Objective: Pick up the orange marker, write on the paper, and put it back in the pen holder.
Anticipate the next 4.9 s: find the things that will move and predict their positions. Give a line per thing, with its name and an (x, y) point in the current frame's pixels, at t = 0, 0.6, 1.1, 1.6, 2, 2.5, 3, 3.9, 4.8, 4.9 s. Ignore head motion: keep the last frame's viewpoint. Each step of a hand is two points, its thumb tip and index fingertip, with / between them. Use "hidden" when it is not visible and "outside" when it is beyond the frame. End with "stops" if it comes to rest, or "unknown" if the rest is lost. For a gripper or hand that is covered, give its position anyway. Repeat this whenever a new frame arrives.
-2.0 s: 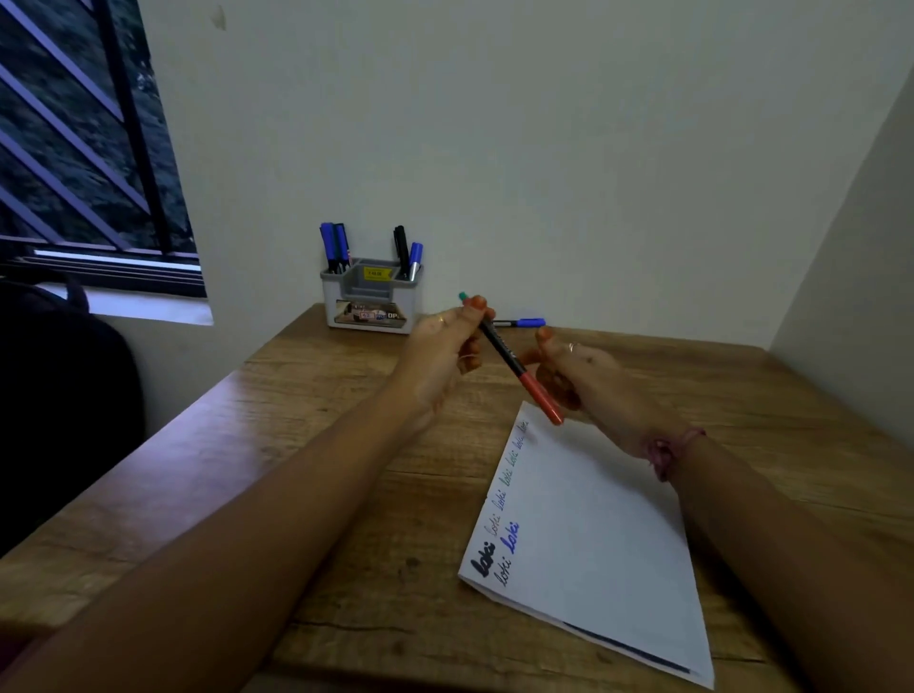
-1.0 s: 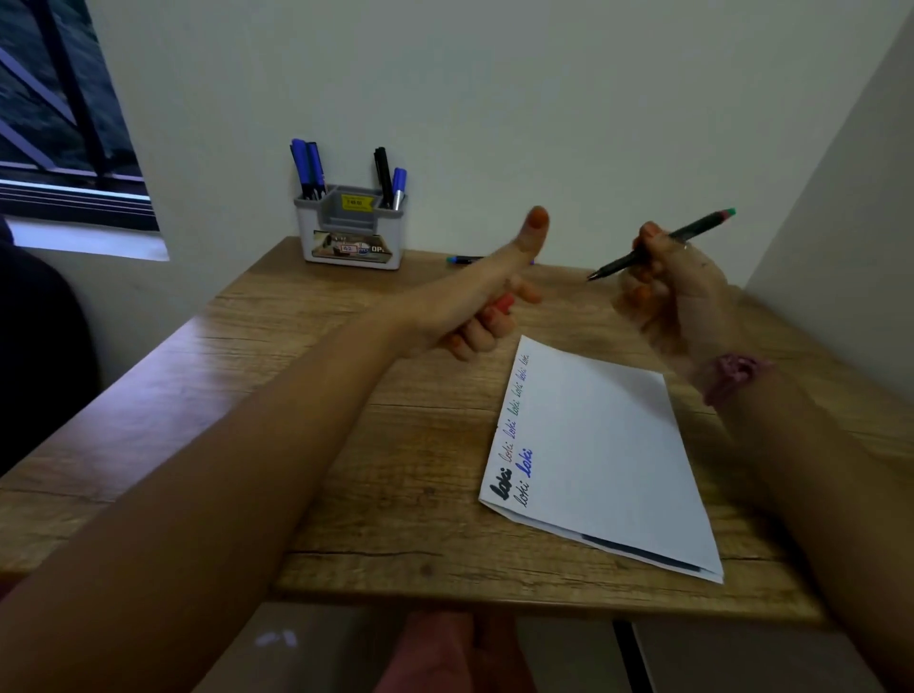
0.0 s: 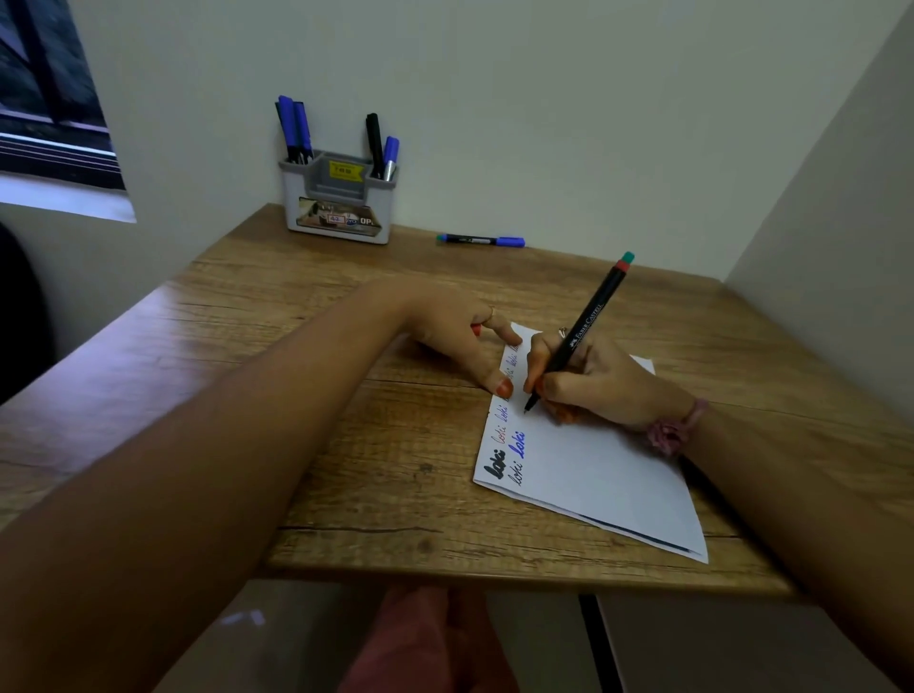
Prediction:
orange marker with black barrel: (580, 330) (577, 342) (580, 340) (579, 336) (580, 335) (579, 333) (659, 242) (578, 267) (528, 213) (527, 214)
orange marker cap: (476, 330) (475, 330) (477, 330) (477, 330) (476, 330) (476, 328) (480, 303) (489, 283) (473, 178) (474, 178)
left hand: (508, 383)/(519, 334) (507, 382)/(522, 334) (508, 383)/(522, 335) (507, 383)/(522, 335) (503, 369)/(520, 335) (503, 368)/(521, 334) (522, 341)/(507, 281) (513, 312)/(522, 258) (493, 184)/(506, 169) (498, 188)/(507, 173)
right hand: (531, 384)/(527, 383) (528, 395)/(523, 401) (525, 397)/(523, 399) (525, 392)/(524, 394) (531, 393)/(525, 389) (525, 387)/(523, 387) (593, 251)/(566, 266) (535, 261)/(542, 267) (557, 233)/(552, 226) (559, 230)/(551, 228)

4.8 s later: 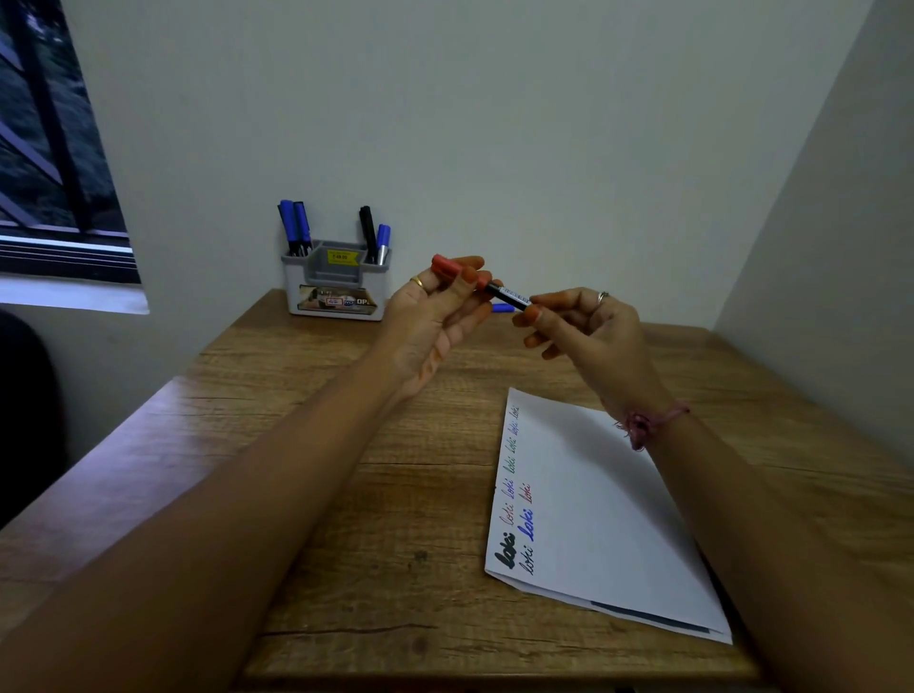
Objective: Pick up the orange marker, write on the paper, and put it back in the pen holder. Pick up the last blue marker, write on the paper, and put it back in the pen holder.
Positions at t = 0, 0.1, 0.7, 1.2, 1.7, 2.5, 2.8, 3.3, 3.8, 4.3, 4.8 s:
orange marker with black barrel: (506, 296) (505, 297) (502, 311) (412, 294) (343, 208) (376, 229) (386, 236) stops
blue marker with black barrel: (500, 307) (500, 307) (500, 307) (500, 307) (500, 307) (500, 307) (491, 296) (501, 289) (556, 299) (552, 306) (557, 311)
orange marker cap: (453, 269) (454, 268) (455, 272) (375, 261) (320, 168) (372, 214) (388, 227) stops
blue marker cap: (503, 307) (503, 307) (503, 307) (503, 307) (503, 307) (503, 307) (502, 307) (500, 302) (493, 360) (489, 370) (484, 380)
left hand: (471, 273)/(482, 259) (476, 277)/(483, 263) (475, 283)/(484, 272) (392, 267)/(387, 258) (331, 177)/(317, 170) (420, 215)/(419, 213) (460, 304)/(461, 295) (469, 299)/(471, 297) (526, 324)/(510, 294) (526, 333)/(533, 368) (525, 322)/(525, 373)
right hand: (534, 313)/(529, 306) (535, 309)/(528, 308) (524, 310)/(499, 331) (547, 443)/(548, 445) (510, 428)/(502, 416) (505, 424)/(502, 412) (504, 425)/(501, 411) (504, 404)/(506, 402) (515, 320)/(511, 339) (514, 323)/(509, 336) (525, 306)/(519, 319)

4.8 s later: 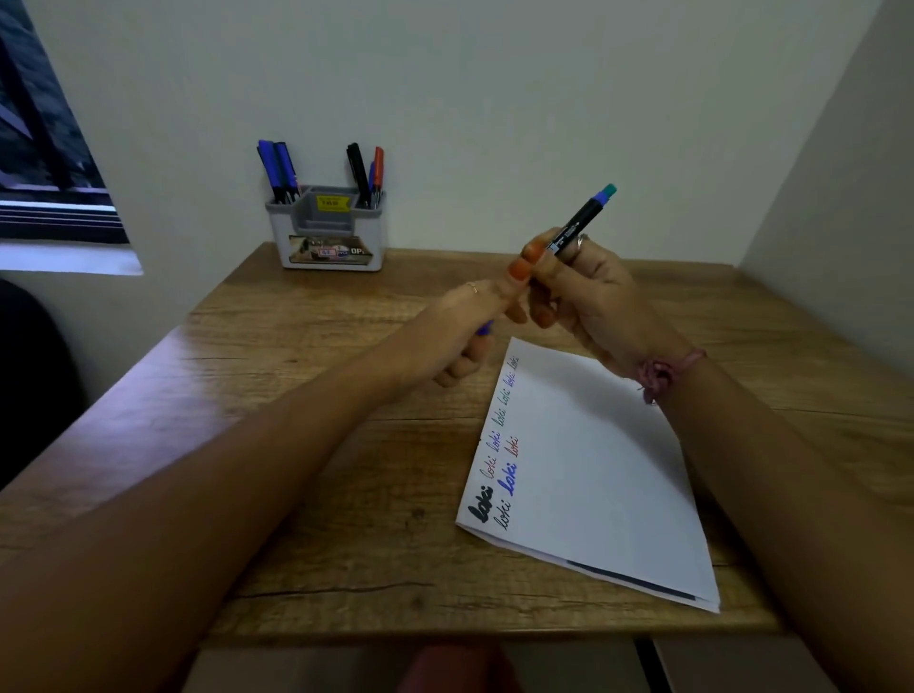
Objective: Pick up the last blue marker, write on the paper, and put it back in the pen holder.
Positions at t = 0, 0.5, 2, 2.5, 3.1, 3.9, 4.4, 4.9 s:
blue marker with black barrel: (557, 244) (589, 269) (562, 350) (561, 346) (560, 346) (562, 339) (560, 340) (592, 321)
blue marker cap: (484, 329) (456, 356) (458, 360) (458, 361) (458, 360) (458, 360) (458, 360) (459, 339)
left hand: (524, 262)/(527, 320) (507, 385)/(517, 349) (502, 399)/(516, 357) (502, 400)/(515, 358) (501, 382)/(517, 355) (501, 385)/(519, 357) (501, 383)/(520, 354) (507, 359)/(519, 319)
right hand: (526, 244)/(519, 259) (562, 272)/(539, 282) (523, 399)/(518, 405) (520, 399)/(520, 399) (519, 392)/(520, 395) (520, 394)/(526, 392) (520, 390)/(518, 390) (562, 322)/(522, 329)

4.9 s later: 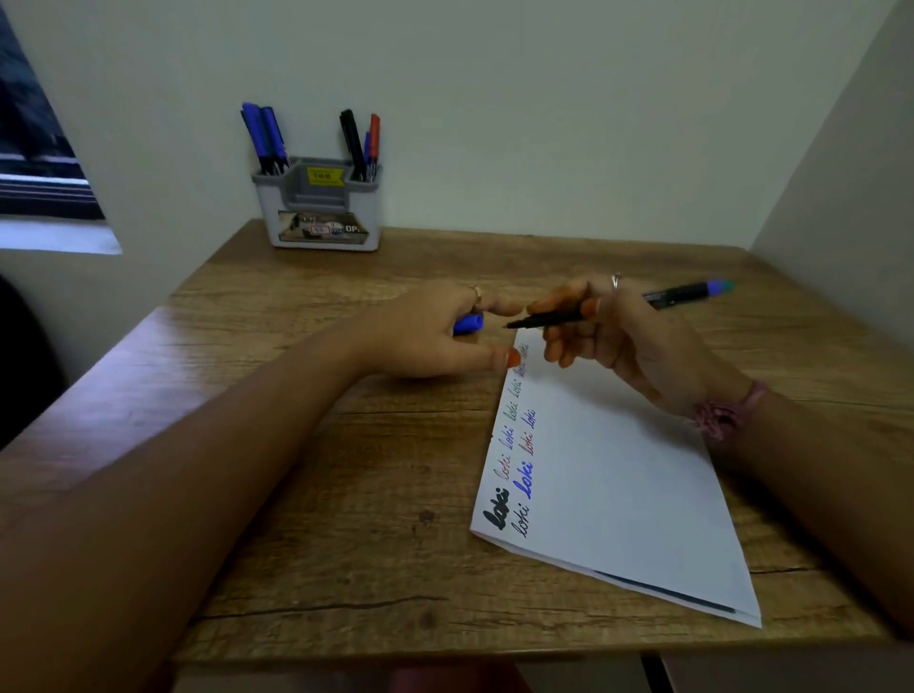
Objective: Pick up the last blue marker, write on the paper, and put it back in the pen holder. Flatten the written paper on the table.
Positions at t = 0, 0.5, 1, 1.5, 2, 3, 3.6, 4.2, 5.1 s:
blue marker with black barrel: (621, 304) (574, 318) (554, 294) (533, 273) (538, 284) (418, 249) (330, 94) (362, 146) (362, 146)
folded white paper with writing: (611, 469) (611, 469) (611, 469) (611, 469) (611, 469) (611, 469) (611, 469) (611, 469) (557, 422)
blue marker cap: (468, 324) (468, 326) (475, 290) (471, 234) (475, 246) (372, 204) (296, 43) (362, 138) (362, 138)
left hand: (519, 346)/(531, 302) (522, 348)/(530, 331) (503, 301)/(516, 270) (482, 236)/(483, 215) (489, 252)/(488, 228) (383, 202)/(384, 193) (311, 43)/(289, 40) (349, 155)/(336, 143) (488, 458)/(471, 383)
right hand: (581, 306)/(537, 313) (535, 323)/(543, 314) (578, 292)/(560, 282) (562, 290)/(553, 296) (564, 290)/(567, 320) (529, 384)/(502, 335) (526, 380)/(497, 329) (527, 382)/(498, 330) (546, 344)/(555, 333)

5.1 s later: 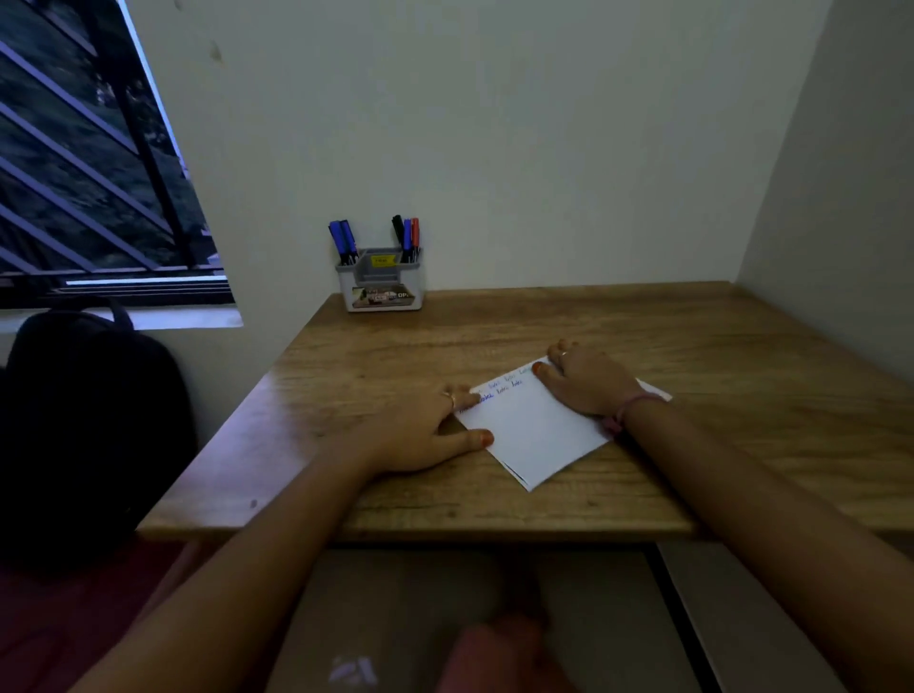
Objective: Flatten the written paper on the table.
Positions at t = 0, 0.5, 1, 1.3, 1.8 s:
left hand: (491, 433)/(483, 391) (490, 432)/(464, 379) (490, 429)/(461, 365) (492, 425)/(475, 364) (481, 393)/(442, 356)
right hand: (537, 364)/(549, 357) (567, 389)/(588, 370) (565, 386)/(585, 367) (552, 392)/(561, 360) (549, 389)/(562, 370)

